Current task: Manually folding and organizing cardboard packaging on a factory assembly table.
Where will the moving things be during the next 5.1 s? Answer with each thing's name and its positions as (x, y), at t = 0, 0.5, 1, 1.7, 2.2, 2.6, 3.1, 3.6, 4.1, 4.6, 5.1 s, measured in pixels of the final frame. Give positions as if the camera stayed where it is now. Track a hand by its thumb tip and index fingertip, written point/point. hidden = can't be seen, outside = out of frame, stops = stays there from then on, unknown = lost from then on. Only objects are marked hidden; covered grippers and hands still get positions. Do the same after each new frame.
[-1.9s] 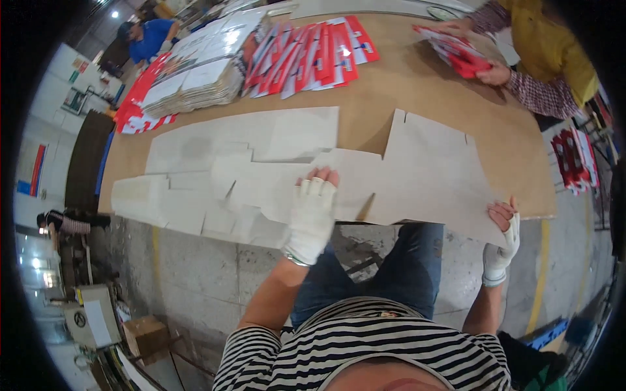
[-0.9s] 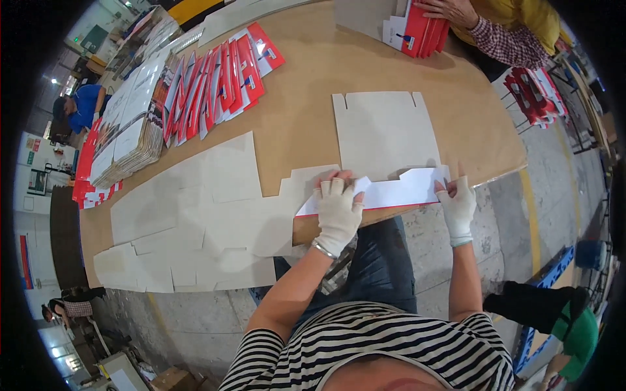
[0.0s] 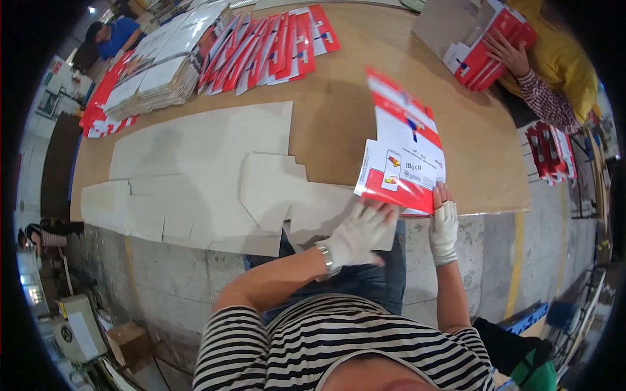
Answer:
red and white cardboard carton blank: (396, 176) (408, 170) (396, 166) (403, 171) (407, 168) (406, 169) (411, 170) (426, 187) (359, 61) (307, 66) (307, 66)
red and white cardboard carton blank: (210, 171) (210, 171) (210, 171) (210, 171) (210, 171) (210, 171) (210, 171) (210, 171) (210, 171) (222, 175) (349, 188)
left hand: (380, 259)/(386, 214) (319, 213)/(323, 206) (337, 232)/(335, 185) (318, 181)/(309, 171) (355, 215)/(363, 177) (352, 212)/(362, 179) (366, 205)/(365, 170) (394, 250)/(390, 208) (282, 257)/(265, 226) (285, 248)/(282, 231) (306, 224)/(312, 201)
right hand: (436, 209)/(436, 186) (448, 206)/(450, 180) (390, 226)/(381, 199) (396, 226)/(389, 203) (407, 216)/(393, 196) (400, 222)/(388, 204) (403, 222)/(391, 203) (402, 259)/(401, 243) (393, 75)/(400, 78) (309, 215)/(293, 198) (442, 232)/(440, 227)

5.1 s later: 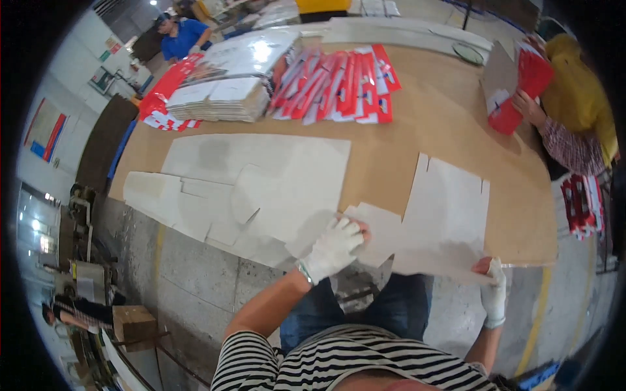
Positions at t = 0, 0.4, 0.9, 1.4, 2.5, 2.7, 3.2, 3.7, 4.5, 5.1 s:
red and white cardboard carton blank: (401, 230) (424, 234) (431, 232) (454, 238) (434, 210) (442, 215) (448, 217) (451, 212) (451, 210) (444, 174)
left hand: (356, 255)/(366, 236) (397, 261)/(404, 246) (427, 259)/(438, 234) (435, 289)/(449, 250) (377, 260)/(383, 223) (340, 237)/(344, 201) (369, 210)/(368, 210) (398, 248)/(408, 215) (416, 216)/(413, 186) (332, 279)/(316, 240)
right hand: (475, 280)/(475, 275) (481, 280)/(498, 257) (460, 277)/(468, 269) (480, 259)/(489, 244) (420, 262)/(416, 235) (424, 265)/(423, 239) (429, 264)/(423, 243) (438, 257)/(429, 238) (439, 260)/(431, 242) (498, 220)/(497, 205)

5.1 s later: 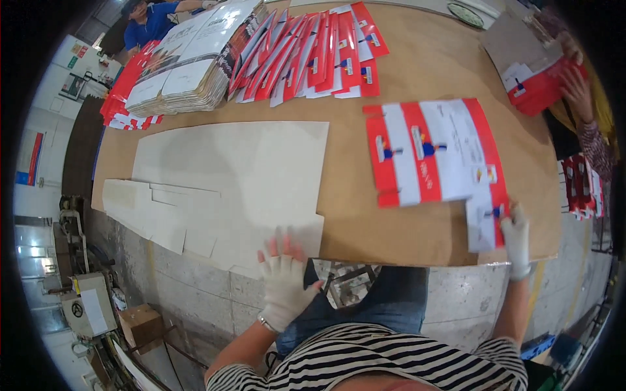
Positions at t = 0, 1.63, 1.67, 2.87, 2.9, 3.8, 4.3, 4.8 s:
red and white cardboard carton blank: (445, 161) (373, 88) stops
red and white cardboard carton blank: (245, 191) (427, 236) (430, 235) (431, 219) (430, 218) (437, 211) (436, 210) (446, 211)
left hand: (320, 285)/(299, 247) (385, 250)/(391, 236) (391, 257)/(399, 245) (367, 281)/(381, 248) (350, 273)/(363, 243) (339, 268)/(351, 224) (344, 218)/(316, 195) (381, 253)/(391, 217)
right hand: (504, 214)/(503, 196) (480, 282)/(498, 263) (481, 281)/(503, 261) (469, 253)/(474, 231) (470, 252)/(474, 230) (419, 264)/(419, 237) (422, 264)/(421, 239) (433, 258)/(425, 237)

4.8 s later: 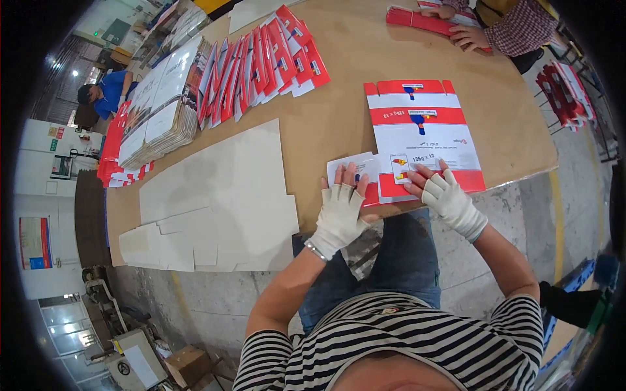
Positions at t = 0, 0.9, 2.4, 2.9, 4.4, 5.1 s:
red and white cardboard carton blank: (413, 149) (414, 148) (308, 68) stops
red and white cardboard carton blank: (225, 200) (225, 200) (258, 195) (377, 186) (389, 174) (374, 162)
left hand: (372, 214)/(366, 175) (377, 202)/(368, 166) (335, 262)/(329, 252) (343, 228)/(344, 208) (373, 246)/(365, 203) (346, 209)/(327, 177)
right hand: (425, 201)/(407, 183) (424, 206)/(407, 192) (352, 236)/(342, 229) (479, 205)/(474, 200) (447, 183)/(441, 159) (416, 204)/(399, 180)

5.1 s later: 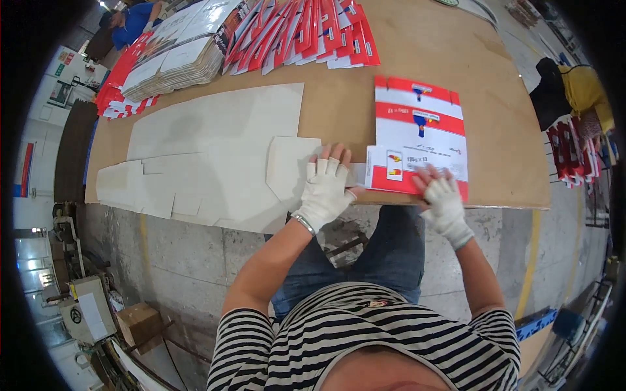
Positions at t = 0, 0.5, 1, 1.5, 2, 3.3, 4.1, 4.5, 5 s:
red and white cardboard carton blank: (406, 152) (407, 153) (418, 153) (417, 150) (418, 151) (380, 47) (343, 48) stops
red and white cardboard carton blank: (215, 156) (215, 156) (215, 156) (215, 156) (215, 156) (215, 156) (423, 172) (415, 178) (431, 185)
left hand: (357, 190)/(349, 153) (300, 187)/(252, 158) (341, 174)/(333, 150) (367, 195)/(372, 161) (368, 197)/(372, 163) (279, 225)/(274, 203) (371, 204)/(377, 186) (399, 224)/(410, 205) (434, 234)/(442, 195)
right hand: (423, 204)/(415, 177) (408, 209)/(402, 181) (420, 201)/(406, 178) (414, 201)/(399, 182) (414, 205)/(401, 188) (387, 53)/(392, 54) (492, 230)/(489, 224) (480, 224)/(496, 200) (431, 236)/(429, 227)

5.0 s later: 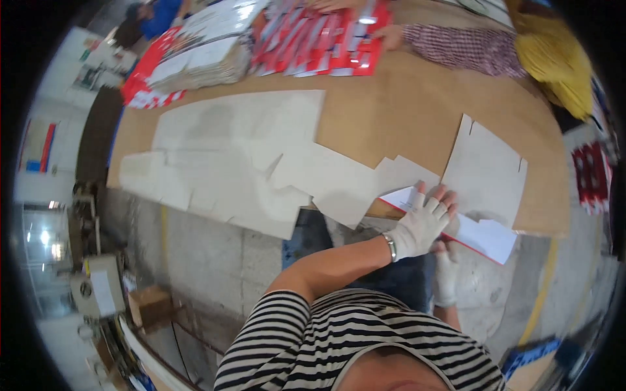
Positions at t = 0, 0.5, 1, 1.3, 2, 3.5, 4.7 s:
red and white cardboard carton blank: (440, 195) (441, 179) (444, 178) (438, 169) (436, 173) (441, 170) (450, 172)
left hand: (442, 244)/(453, 206) (422, 266)/(436, 221) (353, 206)/(354, 201) (380, 199)/(375, 166) (344, 180)/(319, 158) (387, 205)/(387, 170) (405, 175)/(405, 156)
right hand: (439, 245)/(438, 236) (463, 227)/(468, 206) (478, 226)/(478, 202) (451, 227)/(448, 200) (425, 224)/(421, 201) (431, 226)/(421, 206) (423, 261)/(434, 242)

